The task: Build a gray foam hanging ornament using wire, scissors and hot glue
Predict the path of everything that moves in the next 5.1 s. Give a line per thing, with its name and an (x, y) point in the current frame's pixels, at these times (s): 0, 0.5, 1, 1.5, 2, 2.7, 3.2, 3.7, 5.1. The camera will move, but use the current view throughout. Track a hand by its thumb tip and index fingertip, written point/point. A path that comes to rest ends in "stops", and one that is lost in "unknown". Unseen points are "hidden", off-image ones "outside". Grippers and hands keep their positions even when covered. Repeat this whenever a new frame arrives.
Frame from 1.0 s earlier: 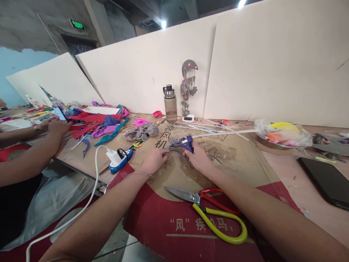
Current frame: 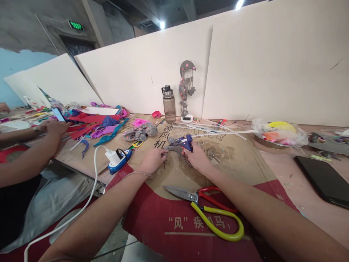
blue hot glue gun: (185, 143) (185, 143) (186, 142) (183, 144) (184, 144) (194, 142) (201, 145) hidden (209, 152)
thin gray wire strands: hidden hidden hidden hidden hidden hidden (157, 139) (170, 145) (141, 135)
left hand: (164, 156)/(169, 153) (165, 155)/(169, 153) (164, 156)/(169, 153) (164, 156)/(169, 153) (165, 156)/(170, 153) (156, 144)/(153, 152) (152, 124)/(163, 133) (164, 128)/(178, 135) (142, 129)/(140, 128)
right hand: (185, 150)/(184, 147) (186, 152)/(185, 149) (186, 150)/(185, 148) (184, 151)/(183, 150) (185, 151)/(185, 149) (193, 148)/(193, 148) (200, 147)/(200, 150) (182, 141)/(182, 142) (184, 131)/(187, 134)

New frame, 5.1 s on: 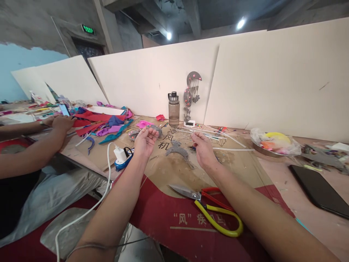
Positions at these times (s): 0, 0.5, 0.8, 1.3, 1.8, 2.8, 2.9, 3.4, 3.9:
blue hot glue gun: (193, 148) (193, 148) (193, 148) (193, 148) (193, 148) (193, 148) (193, 148) (208, 150) (210, 146)
gray foam crescent: (177, 149) (177, 149) (177, 149) (177, 149) (177, 149) (177, 149) (177, 149) (177, 149) (184, 149)
thin gray wire strands: (149, 135) (143, 137) (169, 153) (171, 153) (164, 140) (167, 154) hidden hidden hidden
left hand: (150, 130)/(149, 129) (146, 130)/(146, 129) (176, 137)/(178, 140) (180, 142)/(174, 147) (164, 136)/(168, 138) (176, 146)/(172, 152) (174, 145)/(170, 152) (174, 152)/(173, 154) (170, 155)/(169, 157)
right hand: (191, 134)/(192, 137) (199, 129)/(200, 134) (184, 139)/(183, 142) (183, 141)/(182, 144) (189, 135)/(187, 141) (191, 141)/(189, 145) (196, 141)/(194, 144) (206, 154)/(212, 155) (208, 153)/(210, 152)

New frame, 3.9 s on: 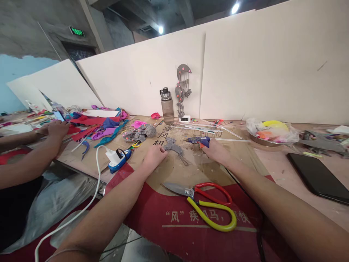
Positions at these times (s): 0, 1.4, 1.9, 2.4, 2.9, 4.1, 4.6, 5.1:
blue hot glue gun: (201, 141) (184, 143) (184, 144) (184, 144) hidden (184, 144) stops
left hand: (164, 154)/(164, 155) (164, 153)/(164, 157) (164, 154)/(165, 156) (165, 148)/(165, 148) unknown
right hand: (202, 148)/(205, 147) (184, 149)/(186, 146) stops

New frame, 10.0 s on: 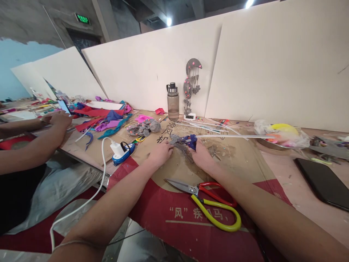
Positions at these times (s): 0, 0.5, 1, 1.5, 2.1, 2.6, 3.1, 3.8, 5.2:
blue hot glue gun: (190, 142) (191, 142) (191, 141) (189, 142) (191, 141) (195, 138) (203, 138) (205, 145) (203, 142)
thin gray wire strands: hidden hidden hidden hidden hidden hidden (158, 149) (165, 147) hidden
left hand: (172, 150)/(174, 149) (172, 149)/(174, 148) (172, 149)/(174, 149) (172, 149)/(174, 148) (172, 150)/(174, 148) (172, 148)/(174, 146) (164, 131)/(167, 130) (166, 130)/(172, 125) (174, 141)/(174, 144)
right hand: (189, 148)/(191, 143) (190, 148)/(191, 143) (190, 148)/(191, 143) (189, 149)/(190, 143) (189, 148)/(191, 143) (193, 145)/(193, 140) (200, 142)/(202, 142) (175, 146)/(177, 141) (201, 146)/(210, 145)

